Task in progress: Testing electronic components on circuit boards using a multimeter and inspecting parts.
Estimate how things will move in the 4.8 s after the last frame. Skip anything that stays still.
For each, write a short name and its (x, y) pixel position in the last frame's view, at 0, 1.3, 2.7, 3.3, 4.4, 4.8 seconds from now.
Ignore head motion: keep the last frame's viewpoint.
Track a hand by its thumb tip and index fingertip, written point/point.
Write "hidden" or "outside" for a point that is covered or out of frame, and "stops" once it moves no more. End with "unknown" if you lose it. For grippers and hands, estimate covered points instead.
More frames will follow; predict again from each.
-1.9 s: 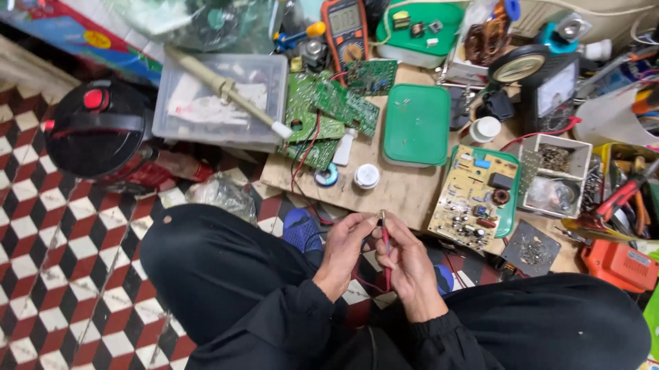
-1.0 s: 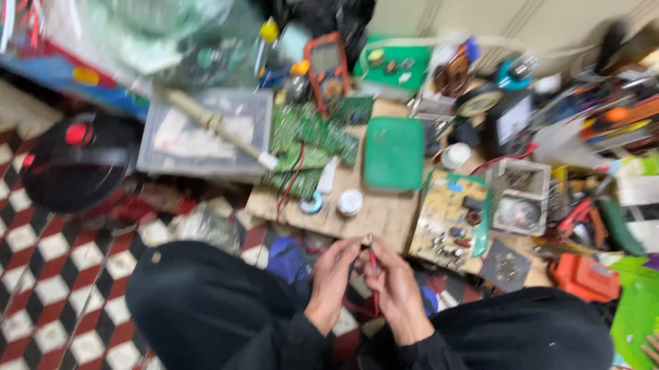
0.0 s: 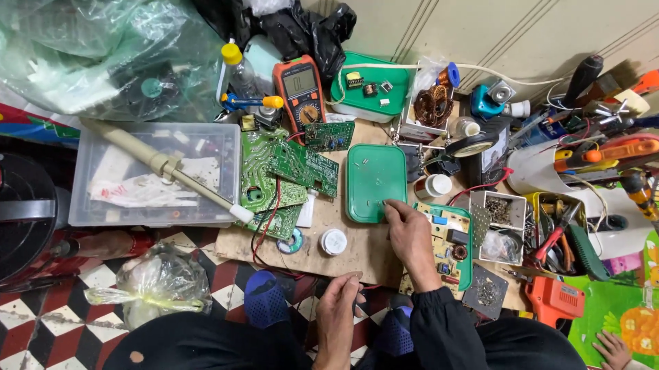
black multimeter probe: (355, 302) (363, 303) (354, 314) (353, 317) hidden hidden
left hand: (353, 281)/(363, 277) (362, 282)/(370, 278) (355, 294)/(360, 283) stops
right hand: (388, 210)/(388, 203) (380, 206)/(375, 199) (364, 301)/(361, 282) (366, 300)/(363, 281) (366, 302)/(360, 286) (365, 303)/(358, 285)

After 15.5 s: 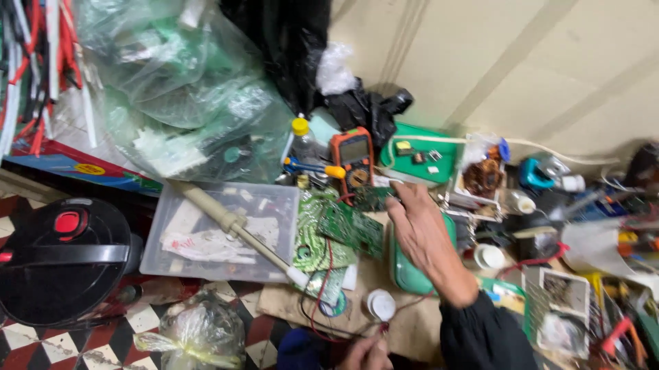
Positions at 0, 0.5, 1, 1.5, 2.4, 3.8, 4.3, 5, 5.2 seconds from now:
small diode with wire leads: hidden (412, 346) (444, 367) outside outside (403, 353) (402, 355) (387, 344) (388, 343)
left hand: (380, 348)/(379, 339) (408, 358)/(409, 349) outside outside outside (396, 368)/(397, 360) (395, 367)/(396, 363) (381, 355)/(381, 350) (381, 354)/(381, 348)
right hand: (389, 204)/(390, 186) outside/(432, 349) outside/(444, 364) outside/(447, 369) outside/(437, 362) (405, 360)/(393, 339) (406, 363)/(395, 343) (396, 357)/(386, 339) (398, 358)/(388, 341)

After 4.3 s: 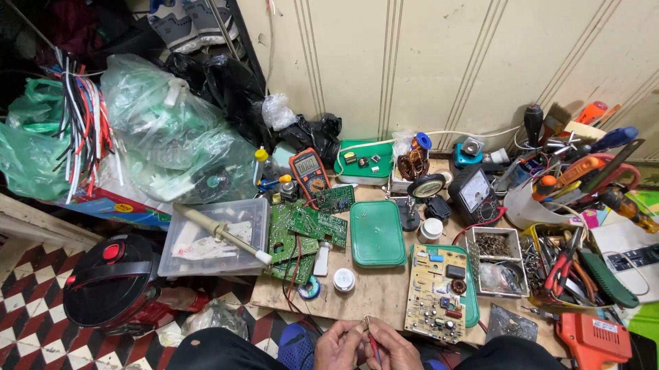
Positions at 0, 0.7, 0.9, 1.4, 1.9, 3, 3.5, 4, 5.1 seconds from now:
red multimeter probe: (374, 346) (368, 343) (368, 344) (369, 344) (369, 345) (372, 344) (372, 344) (372, 343) (367, 315)
small diode with wire leads: (366, 321) (357, 318) (359, 317) (360, 317) (359, 318) (362, 316) (362, 317) (362, 315) (357, 287)
left hand: (360, 331)/(363, 329) (352, 327)/(355, 325) (353, 327)/(355, 324) (353, 327)/(356, 324) (353, 327)/(357, 325) (356, 326)/(360, 323) (356, 327)/(360, 323) (357, 327)/(361, 324) (347, 299)/(355, 294)
right hand: (377, 333)/(370, 321) (367, 328)/(361, 318) (368, 328)/(362, 318) (369, 327)/(364, 318) (368, 327)/(364, 318) (371, 325)/(365, 316) (370, 325)/(365, 316) (371, 324)/(365, 315) (368, 296)/(359, 287)

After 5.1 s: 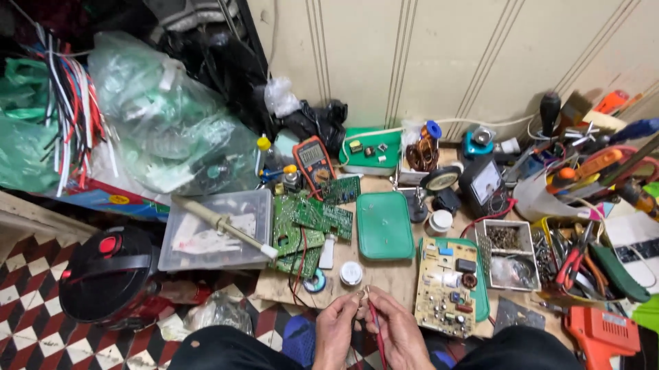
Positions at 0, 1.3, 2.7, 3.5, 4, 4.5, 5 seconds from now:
red multimeter probe: (375, 319) hidden hidden hidden (385, 338) (372, 338) (372, 336)
black multimeter probe: hidden (361, 331) (346, 315) (354, 324) hidden hidden hidden
left hand: (354, 302)/(362, 296) (359, 308)/(370, 307) (344, 291)/(356, 287) (352, 302)/(358, 295) stops
right hand: (376, 299)/(366, 289) (377, 217)/(380, 220) (369, 257)/(372, 258) (362, 303)/(367, 301) (381, 304)/(367, 296) (361, 313)/(356, 306) (364, 312)/(358, 305)

